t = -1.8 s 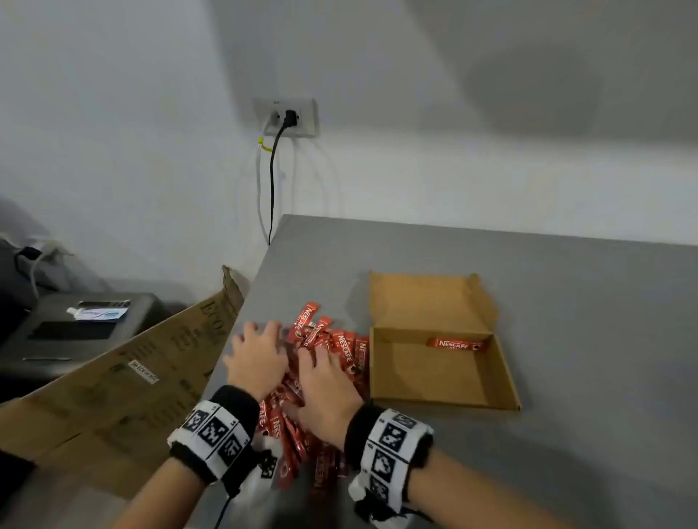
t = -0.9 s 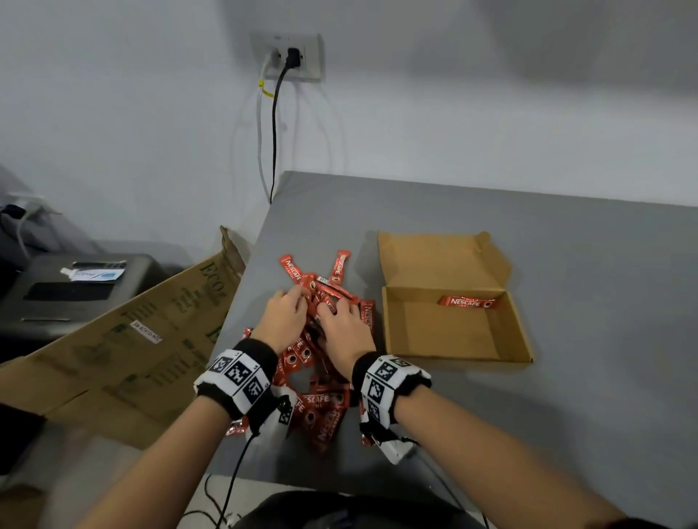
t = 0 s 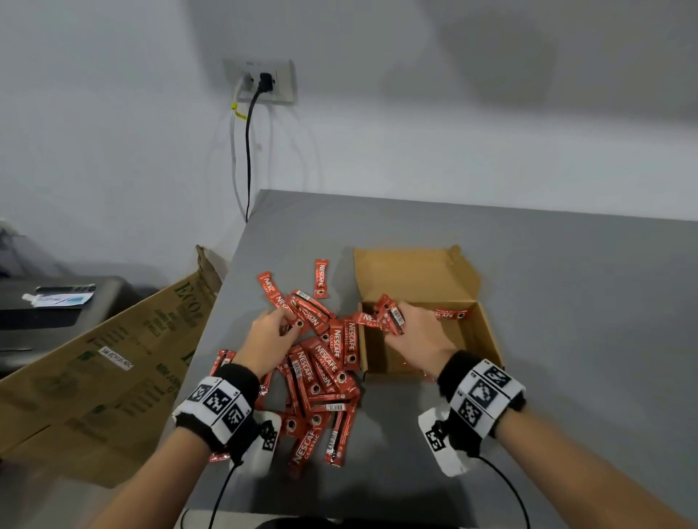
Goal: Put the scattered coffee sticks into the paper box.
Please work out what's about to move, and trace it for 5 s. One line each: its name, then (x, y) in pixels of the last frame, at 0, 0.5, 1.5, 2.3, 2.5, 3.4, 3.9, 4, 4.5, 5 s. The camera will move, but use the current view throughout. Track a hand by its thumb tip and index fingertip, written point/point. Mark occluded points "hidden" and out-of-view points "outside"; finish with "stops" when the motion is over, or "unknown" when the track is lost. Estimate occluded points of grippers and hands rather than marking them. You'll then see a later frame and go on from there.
bunch of red coffee sticks: (388, 317) (384, 332) (385, 340) (395, 341) (395, 341) hidden hidden hidden hidden hidden
bunch of red coffee sticks: (322, 365) (322, 365) (322, 365) (302, 363) (306, 346) (384, 327) (395, 330) (396, 330) (390, 331) (390, 330)
left hand: (298, 321)/(297, 315) (299, 321)/(300, 313) (306, 319)/(302, 302) (302, 331)/(310, 326) (294, 326)/(304, 320) (395, 347)/(398, 299) (398, 345)/(403, 301) (393, 339)/(404, 294) (379, 325)/(371, 295) (378, 331)/(369, 298)
right hand: (385, 335)/(388, 325) (364, 318)/(388, 317) (384, 316)/(384, 307) (303, 392)/(303, 343) (324, 367)/(308, 339) (398, 328)/(387, 301) (394, 340)/(393, 311) (394, 334)/(392, 306) (430, 324)/(436, 319) (414, 328)/(411, 325)

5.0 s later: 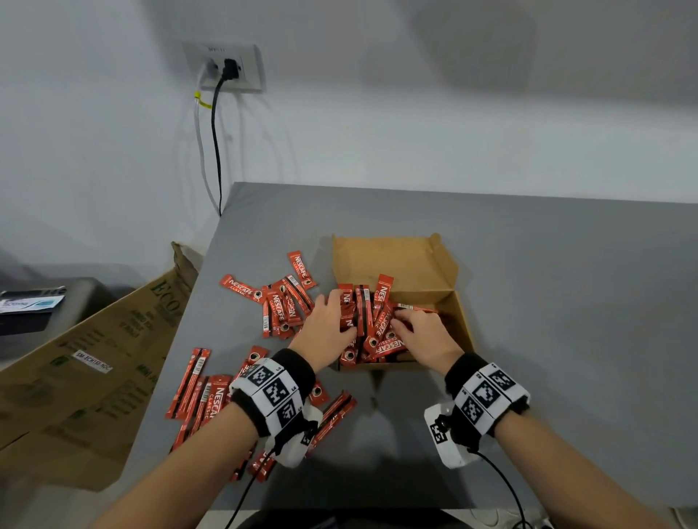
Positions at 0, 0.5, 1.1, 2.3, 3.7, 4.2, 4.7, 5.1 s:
bunch of red coffee sticks: hidden hidden hidden hidden (278, 346) (290, 355) (290, 331) (287, 328)
left hand: (356, 322)/(346, 290) (394, 360)/(410, 327) (403, 366)/(403, 338) (394, 365)/(404, 341) (239, 317)/(260, 312) (251, 324)/(261, 324) (258, 324)/(269, 285) (266, 311)/(280, 310)
right hand: (392, 318)/(389, 315) (421, 315)/(415, 314) (427, 299)/(427, 305) (428, 295)/(429, 301) (260, 452)/(223, 413) (248, 476)/(213, 461) (277, 419)/(271, 349) (263, 370)/(290, 300)

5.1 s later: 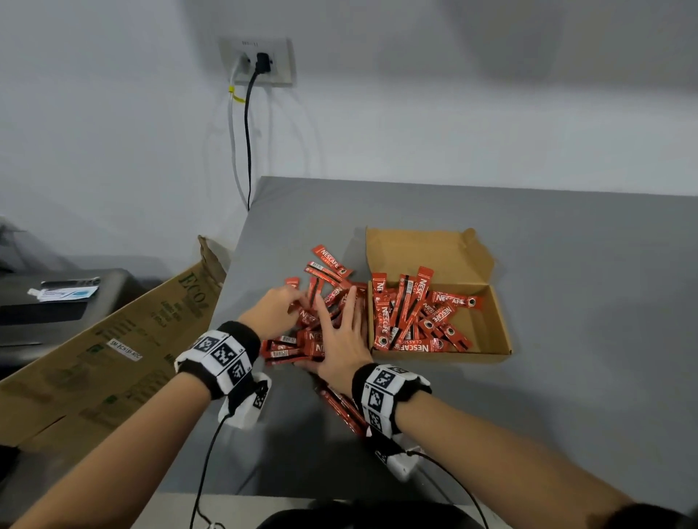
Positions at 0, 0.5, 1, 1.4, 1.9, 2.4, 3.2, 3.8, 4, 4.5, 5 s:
bunch of red coffee sticks: (317, 322) (317, 313) (335, 271) (395, 288) (403, 307) (404, 308) (404, 308) (404, 308) (404, 308) hidden hidden
few red coffee sticks: hidden hidden hidden hidden (429, 385) (419, 394) (471, 433) (449, 421) (438, 378) (398, 287) hidden
left hand: (297, 304)/(310, 303) (287, 301)/(289, 290) (285, 255)/(293, 262) (397, 284)/(391, 249) (395, 296)/(400, 279) (413, 422)/(442, 418) (452, 417)/(481, 409) (455, 402)/(466, 408) (466, 367)/(467, 362) (406, 288)/(412, 272) (413, 268)/(407, 262)
right hand: (295, 362)/(320, 293) (324, 337)/(317, 315) (337, 287)/(339, 279) (395, 311)/(401, 285) (393, 326)/(406, 283) (444, 320)/(441, 310) (448, 326)/(444, 319) (458, 324)/(453, 322) (464, 309)/(451, 310) (416, 312)/(405, 289) (423, 310)/(414, 311)

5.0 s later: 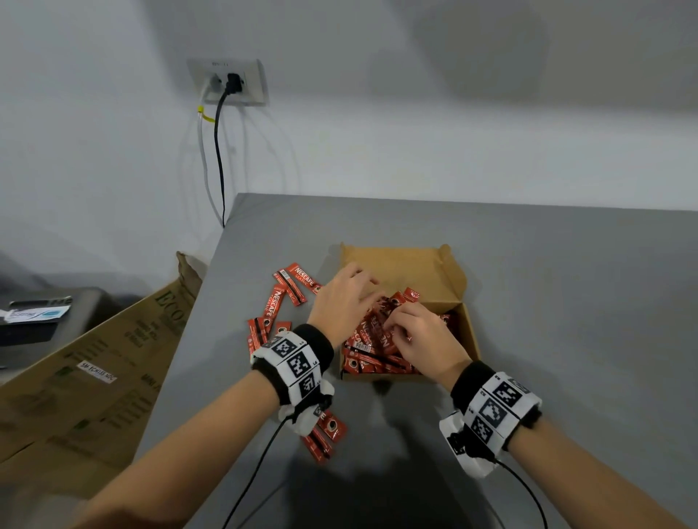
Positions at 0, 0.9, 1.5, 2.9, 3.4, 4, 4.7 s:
bunch of red coffee sticks: (267, 324) (286, 341) (276, 319) (276, 338) (366, 316) (371, 312) (401, 320)
pair of red coffee sticks: hidden hidden hidden (289, 383) (318, 365) (312, 344) (356, 286)
left hand: (382, 288)/(377, 282) (271, 311)/(276, 299) (285, 294)/(304, 281) (288, 362)/(292, 345) (316, 374)/(311, 349) (304, 360)/(299, 335) (385, 314)/(387, 297)
right hand: (394, 330)/(385, 331) (315, 411)/(310, 383) (263, 363)/(283, 326) (294, 343)/(294, 326) (374, 332)/(377, 312) (364, 333)/(373, 305) (447, 327)/(436, 319)

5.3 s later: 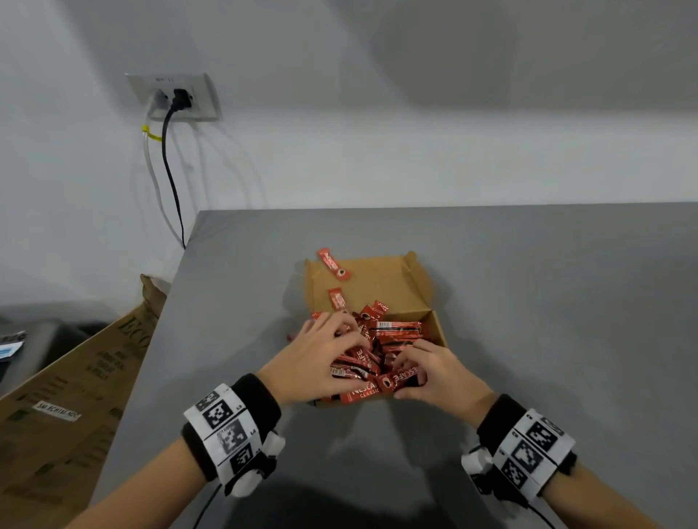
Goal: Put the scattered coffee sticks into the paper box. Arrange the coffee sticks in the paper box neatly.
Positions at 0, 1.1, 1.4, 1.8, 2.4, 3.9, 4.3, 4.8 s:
few red coffee sticks: hidden (329, 240) (329, 240) (339, 239) (327, 223) (361, 328) hidden hidden
left hand: (370, 382)/(373, 345) (280, 268)/(269, 264) (319, 239)/(304, 227) (335, 246)/(335, 233) (329, 232)/(320, 227) (410, 388)/(384, 322) (396, 403)/(387, 348) (400, 380)/(393, 332)
right hand: (391, 395)/(390, 365) (409, 328)/(403, 325) (403, 325)/(396, 321) (403, 333)/(397, 327) (398, 338)/(393, 331) (397, 344)/(388, 341) (417, 371)/(407, 363) (410, 330)/(404, 323)

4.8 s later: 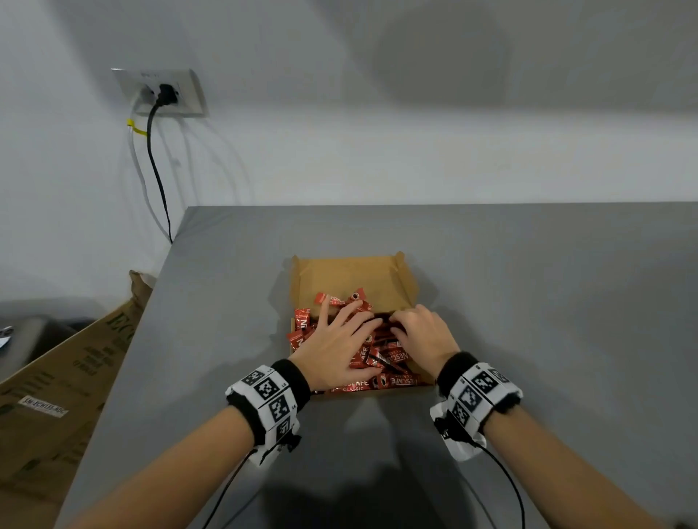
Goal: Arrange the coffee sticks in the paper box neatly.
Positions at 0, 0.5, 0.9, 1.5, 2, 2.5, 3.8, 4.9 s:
bent red coffee stick: (333, 300) (319, 237) stops
red coffee stick: hidden (382, 333) (380, 321) (386, 313) (378, 324) (376, 324) (377, 325) (381, 326)
left hand: (379, 371)/(374, 324) (373, 365)/(361, 329) (364, 338)/(361, 330) (366, 349)/(364, 331) (364, 349)/(361, 337) (363, 350)/(359, 341) (363, 350)/(361, 336) (363, 349)/(363, 334)
right hand: (391, 322)/(386, 316) (388, 333)/(391, 330) (397, 329)/(400, 329) (392, 320)/(396, 306) (396, 323)/(385, 327) (392, 318)/(392, 320) (384, 330)/(383, 329) (397, 314)/(401, 321)

